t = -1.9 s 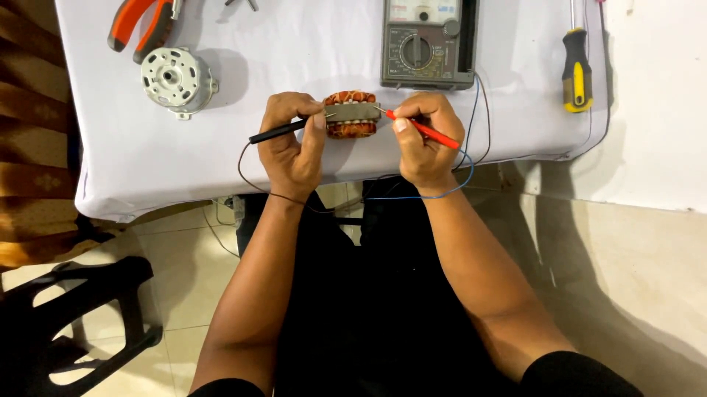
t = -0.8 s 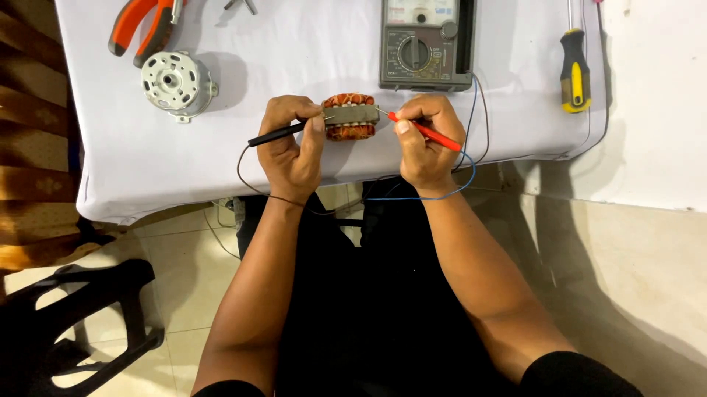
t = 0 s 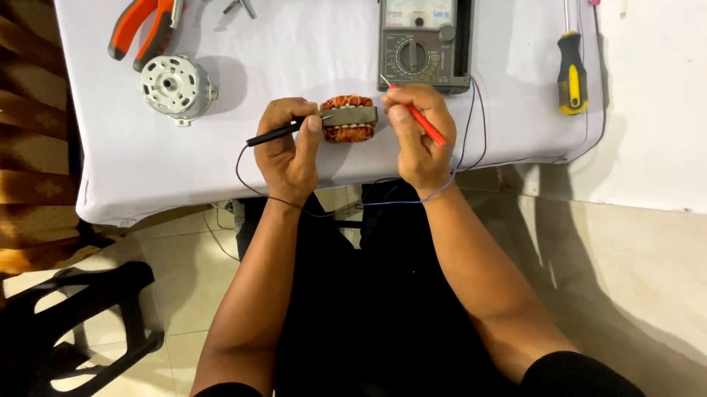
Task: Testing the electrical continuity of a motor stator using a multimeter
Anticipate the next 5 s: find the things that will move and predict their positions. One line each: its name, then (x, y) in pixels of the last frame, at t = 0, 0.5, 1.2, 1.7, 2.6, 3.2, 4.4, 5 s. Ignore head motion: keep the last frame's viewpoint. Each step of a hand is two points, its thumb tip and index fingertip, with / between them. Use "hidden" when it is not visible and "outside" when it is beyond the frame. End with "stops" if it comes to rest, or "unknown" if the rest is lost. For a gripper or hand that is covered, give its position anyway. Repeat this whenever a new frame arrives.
copper-wound motor stator: (349, 118) (349, 109) (350, 106) (345, 104) (335, 98) (343, 104) (355, 103) (357, 96)
red multimeter probe: (421, 119) (397, 113) (402, 106) (399, 105) (392, 108) (401, 116) (403, 116) (406, 111)
black multimeter probe: (281, 132) (266, 118) (273, 113) (290, 109) (292, 107) (286, 124) (298, 126) (312, 133)
left hand: (313, 116)/(311, 110) (294, 104)/(289, 86) (301, 100)/(301, 87) (321, 106)/(316, 85) (318, 100)/(305, 77) (311, 99)/(314, 82) (309, 105)/(320, 90) (350, 121)/(330, 92)
right hand: (398, 105)/(393, 95) (360, 123)/(373, 83) (364, 116)/(385, 74) (362, 110)/(382, 74) (353, 129)/(379, 77) (356, 138)/(393, 83) (357, 130)/(397, 80) (360, 128)/(396, 80)

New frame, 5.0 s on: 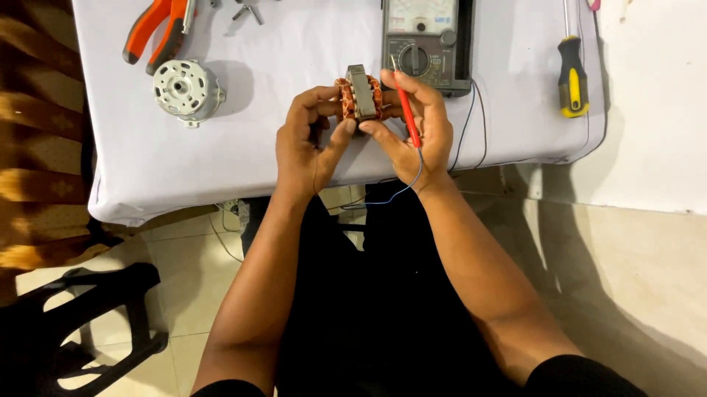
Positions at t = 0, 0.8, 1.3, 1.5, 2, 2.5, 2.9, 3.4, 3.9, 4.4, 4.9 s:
copper-wound motor stator: (359, 97) (343, 96) (340, 98) (337, 102) (336, 97) (341, 102) (341, 110) stops
red multimeter probe: (407, 111) (404, 112) (407, 109) (404, 104) (403, 105) (403, 108) (404, 122) (408, 118) (403, 125) (410, 119) (410, 111)
black multimeter probe: (315, 132) (301, 128) (296, 127) (290, 126) (295, 128) (300, 135) (294, 132) (298, 128) stops
left hand: (352, 122)/(333, 93) (321, 108)/(315, 93) (313, 110)/(311, 92) (304, 107)/(302, 91) (332, 112)/(307, 88) (341, 117)/(316, 94) (325, 106)/(304, 88) (325, 100)/(312, 91) stops
right hand: (362, 128)/(397, 81) (365, 123)/(393, 82) (371, 116)/(397, 77) (371, 115)/(394, 72) (369, 111)/(394, 70) (366, 111)/(391, 68) (371, 119)/(389, 86) (379, 112)/(396, 86) (372, 119)/(388, 94) (382, 112)/(399, 84) (377, 106)/(401, 76)

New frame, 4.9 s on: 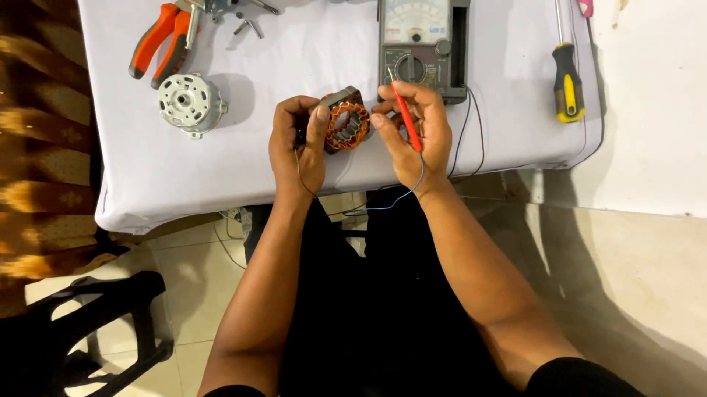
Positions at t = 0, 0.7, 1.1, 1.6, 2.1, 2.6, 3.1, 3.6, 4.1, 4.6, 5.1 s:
copper-wound motor stator: (344, 120) (344, 120) (345, 121) (345, 122) (346, 122) (346, 122) (345, 122) (344, 120) (344, 117) (335, 99) (339, 104)
left hand: (323, 108)/(316, 104) (324, 108)/(316, 103) (325, 109)/(317, 104) (328, 110)/(317, 105) (332, 110)/(320, 105) (336, 110)/(325, 103) (334, 109)/(322, 104) (328, 107)/(319, 103) (329, 110)/(316, 100) (312, 104)/(304, 85) (325, 109)/(313, 87)

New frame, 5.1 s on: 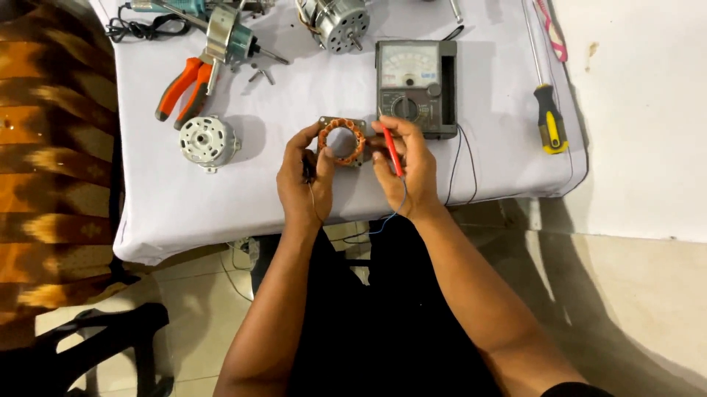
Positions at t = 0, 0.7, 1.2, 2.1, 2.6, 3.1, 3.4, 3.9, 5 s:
red multimeter probe: (391, 149) (375, 149) (400, 150) (411, 161) (409, 160) (410, 157) (411, 158) (411, 154) (400, 156)
black multimeter probe: (308, 169) (298, 171) (303, 170) (326, 174) (326, 175) (330, 178) (331, 180) (327, 177) (324, 177)
left hand: (329, 146)/(317, 127) (317, 145)/(310, 133) (327, 145)/(313, 135) (367, 161)/(323, 131) (366, 161)/(326, 133) (368, 166)/(335, 136) (370, 168)/(338, 138) (365, 165)/(332, 135) (360, 167)/(326, 135)
right hand: (377, 155)/(384, 121) (348, 177)/(363, 117) (379, 147)/(375, 128) (380, 157)/(384, 156) (380, 156)/(383, 156) (381, 157)/(383, 157) (381, 162)/(382, 162) (384, 156)/(384, 153) (371, 163)/(370, 156)

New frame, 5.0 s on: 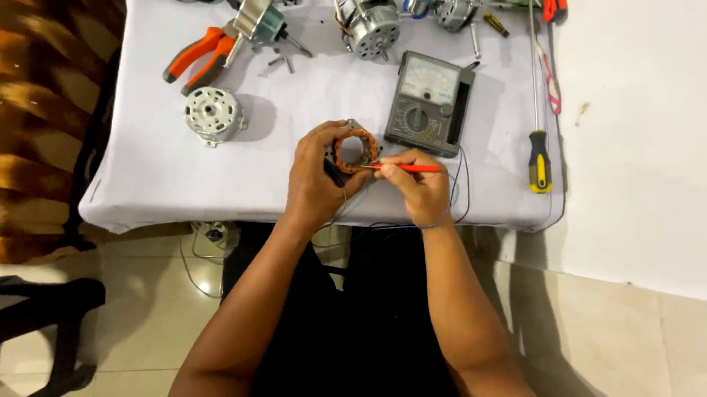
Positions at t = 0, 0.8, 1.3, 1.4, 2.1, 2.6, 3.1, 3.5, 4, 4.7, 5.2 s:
copper-wound motor stator: (353, 150) (352, 149) (353, 148) (354, 149) (354, 150) (355, 147) (365, 153) (370, 148) (371, 146) (367, 151) (365, 139)
black multimeter probe: (334, 173) (333, 172) (333, 173) (333, 173) (333, 172) (334, 171) (317, 175) (322, 172) (329, 170) (325, 168) (323, 167)
left hand: (370, 170)/(345, 132) (370, 170)/(344, 132) (373, 169)/(345, 131) (372, 169)/(346, 132) (372, 171)/(345, 133) (374, 168)/(345, 130) (343, 157)/(339, 133) (362, 162)/(350, 130) (368, 162)/(345, 129) (354, 146)/(346, 135) (344, 142)/(343, 120)
right hand: (381, 169)/(380, 162) (394, 161)/(392, 160) (394, 162)/(393, 159) (395, 162)/(393, 160) (377, 170)/(378, 162) (396, 162)/(397, 155) (360, 186)/(387, 136) (363, 176)/(395, 132) (370, 174)/(405, 131) (387, 169)/(408, 139) (384, 164)/(404, 134)

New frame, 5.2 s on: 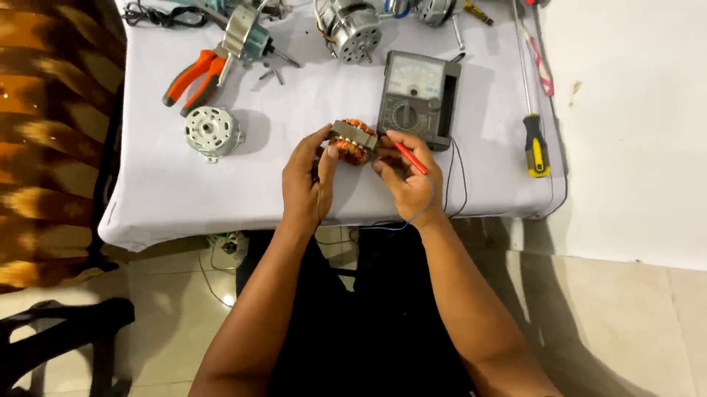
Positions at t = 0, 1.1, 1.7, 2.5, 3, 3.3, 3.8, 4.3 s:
copper-wound motor stator: (353, 141) (354, 141) (356, 140) (356, 148) (356, 156) (356, 156) (358, 142) (358, 143)
red multimeter probe: (410, 156) (406, 162) (408, 163) (398, 182) (393, 191) (391, 189) (396, 180) (396, 178)
left hand: (332, 146)/(330, 126) (334, 151)/(323, 133) (336, 149)/(323, 133) (340, 154)/(331, 133) (338, 154)/(342, 134) stops
right hand: (376, 164)/(393, 133) (386, 161)/(396, 137) (387, 161)/(398, 134) (376, 169)/(384, 156) (368, 173)/(380, 163) (368, 176)/(379, 164) (378, 164)/(390, 150) (377, 164)/(388, 150)

